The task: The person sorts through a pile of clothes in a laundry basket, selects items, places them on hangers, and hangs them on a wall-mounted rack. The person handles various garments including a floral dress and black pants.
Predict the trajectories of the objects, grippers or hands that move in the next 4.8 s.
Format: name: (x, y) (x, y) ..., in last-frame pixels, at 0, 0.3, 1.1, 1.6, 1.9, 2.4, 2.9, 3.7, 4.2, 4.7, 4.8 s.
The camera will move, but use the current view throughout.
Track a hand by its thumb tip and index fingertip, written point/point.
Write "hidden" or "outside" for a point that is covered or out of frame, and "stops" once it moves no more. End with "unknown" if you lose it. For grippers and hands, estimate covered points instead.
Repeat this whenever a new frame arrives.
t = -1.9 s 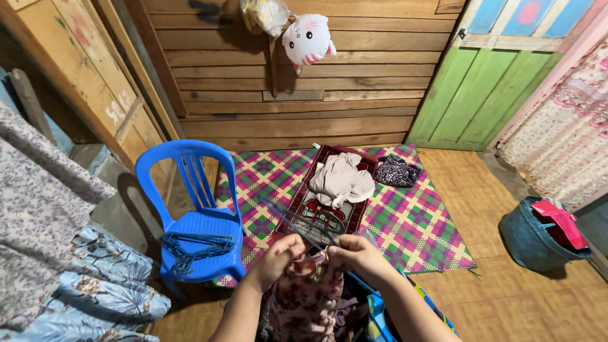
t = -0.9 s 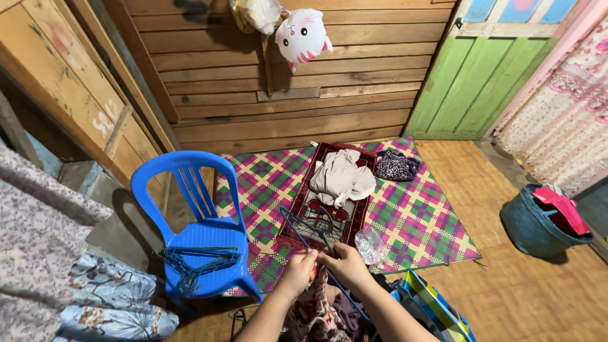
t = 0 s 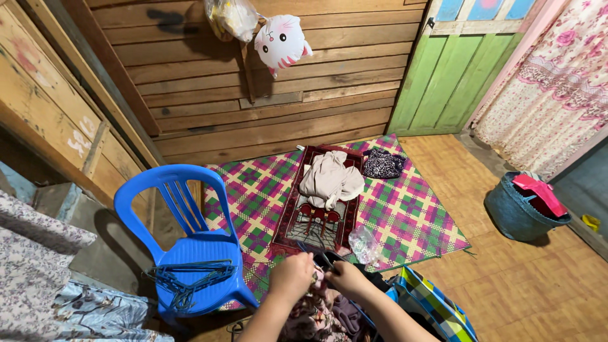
pink floral dress: (312, 314) (322, 319) (349, 318) (340, 324) (340, 311) (336, 306) (339, 307) (341, 300) (330, 311) (338, 327) (341, 329)
blue plastic hanger: (323, 258) (329, 256) (366, 234) (438, 200) (418, 232) (346, 267) (332, 264) (339, 255) (337, 262) (338, 278) (339, 278)
left hand: (311, 255)/(307, 267) (316, 246)/(324, 259) (323, 285)/(320, 282) (329, 255)/(331, 258) (327, 245)/(329, 246) (301, 236)/(302, 246) (276, 247)/(274, 251) (320, 252)/(313, 250) (315, 258)/(299, 267) (317, 276)/(300, 284) (317, 277)/(296, 285)
right hand: (325, 274)/(331, 280) (320, 276)/(326, 265) (376, 274)/(376, 260) (444, 231)/(434, 238) (447, 249)/(416, 272) (378, 261)/(365, 271) (374, 251)/(372, 262) (344, 250)/(354, 255) (361, 245)/(345, 248) (344, 292)/(335, 289) (348, 296)/(337, 289)

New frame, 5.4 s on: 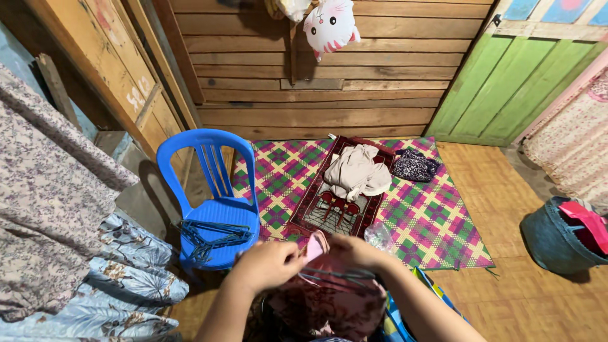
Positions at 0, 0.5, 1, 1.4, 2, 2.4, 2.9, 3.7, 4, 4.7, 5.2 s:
pink floral dress: (328, 296) (328, 284) (322, 246) (328, 242) (322, 247) (322, 248) (320, 242) (325, 243) (326, 251) (322, 268) (328, 271)
blue plastic hanger: (333, 277) (338, 275) (340, 239) (340, 210) (338, 223) (336, 224) (334, 230) hidden hidden hidden hidden
left hand: (303, 261)/(289, 264) (330, 232)/(336, 233) (332, 173)/(339, 174) (329, 166)/(339, 168) (330, 172)/(343, 176) (340, 182)/(346, 182) (342, 184)/(351, 185) (352, 184)/(353, 179) (345, 196)/(340, 193) (337, 212)/(336, 206) (328, 229)/(330, 216)
right hand: (333, 258)/(329, 250) (341, 233)/(340, 225) (355, 198)/(351, 188) (343, 166)/(342, 159) (345, 177)/(338, 172) (343, 191)/(347, 181) (351, 189)/(359, 180) (373, 184)/(374, 177) (360, 190)/(349, 198) (341, 212)/(336, 211) (339, 218)/(333, 221)

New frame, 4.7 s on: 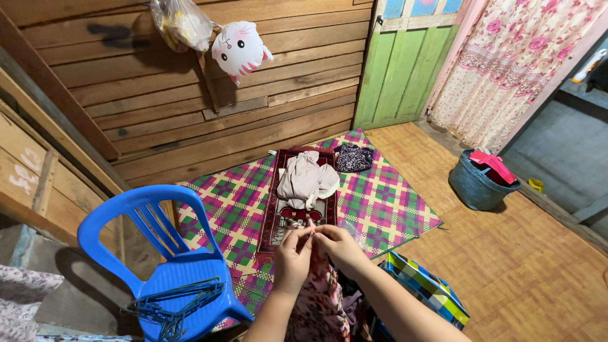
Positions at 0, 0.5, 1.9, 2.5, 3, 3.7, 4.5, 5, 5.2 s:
pink floral dress: (316, 299) (324, 300) (307, 310) (305, 304) (294, 308) (311, 314) (302, 313) stops
left hand: (313, 237)/(310, 231) (309, 258)/(306, 243) (309, 244)/(304, 251) (303, 236)/(294, 247) (271, 230)/(268, 244) (311, 264)/(307, 262) (270, 249)/(266, 252) (267, 247)/(271, 254) (273, 249)/(273, 251)
right hand: (316, 235)/(309, 234) (316, 242)/(311, 247) (312, 257)/(312, 263) (314, 270)/(315, 270) (320, 271)/(316, 268) (312, 279)/(309, 274) (311, 272)/(318, 280) (321, 268)/(320, 273) (323, 267)/(323, 273)

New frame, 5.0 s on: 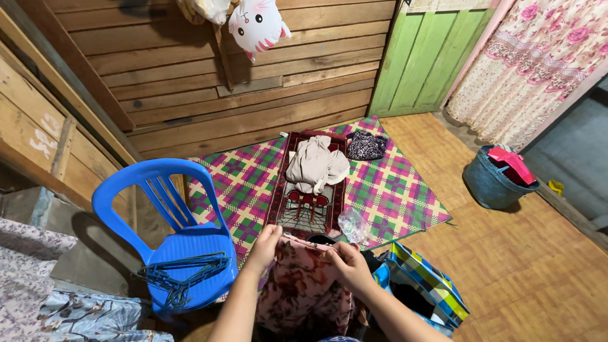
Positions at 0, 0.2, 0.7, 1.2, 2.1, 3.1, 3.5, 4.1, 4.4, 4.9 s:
pink floral dress: (304, 293) (306, 292) (313, 296) (314, 301) (332, 295) (301, 265) (320, 274) (330, 276) (351, 279) (357, 287)
blue plastic hanger: hidden hidden hidden hidden hidden (359, 213) (340, 202) (362, 211) (374, 211) (362, 210)
left hand: (277, 226)/(280, 234) (283, 229)/(283, 231) (320, 248)/(320, 239) (301, 266)/(303, 257) (290, 237)/(289, 223) (217, 201)/(220, 209) (277, 227)/(271, 211) (284, 211)/(286, 209) (326, 232)/(324, 223) (307, 248)/(299, 242)
right hand: (329, 252)/(328, 257) (332, 251)/(331, 256) (329, 220)/(334, 219) (305, 262)/(294, 259) (335, 262)/(332, 254) (394, 207)/(393, 202) (360, 192)/(359, 185) (382, 206)/(380, 198) (386, 201)/(385, 193) (424, 222)/(418, 214)

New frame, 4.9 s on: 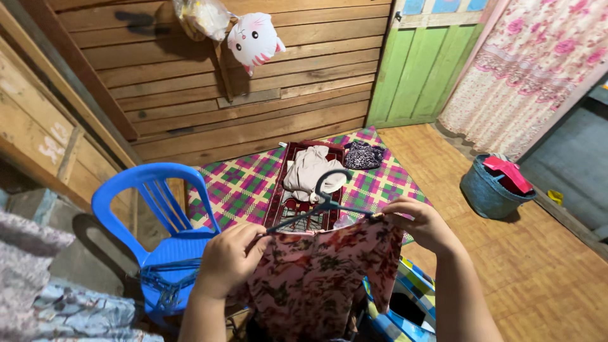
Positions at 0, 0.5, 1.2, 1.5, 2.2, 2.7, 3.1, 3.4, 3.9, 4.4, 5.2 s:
pink floral dress: (318, 280) (300, 241) (328, 259) (309, 246) (179, 290) (80, 304) outside outside outside outside outside
blue plastic hanger: (326, 206) (268, 142) (303, 167) (244, 182) outside outside outside outside outside outside outside
left hand: (269, 240)/(262, 235) (243, 211)/(232, 219) (323, 241)/(314, 226) (273, 261)/(271, 249) outside outside outside outside outside outside outside
right hand: (388, 220)/(382, 212) (385, 202)/(381, 191) (303, 211)/(304, 192) (271, 207)/(261, 192) (5, 172)/outside outside outside outside outside outside outside

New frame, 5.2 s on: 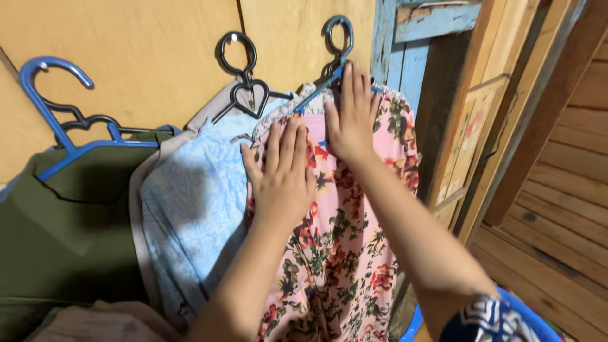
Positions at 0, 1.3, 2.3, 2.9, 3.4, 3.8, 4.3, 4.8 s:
left hand: (308, 168)/(299, 126) outside outside outside outside outside outside outside
right hand: (328, 102)/(351, 68) outside outside outside outside outside outside outside

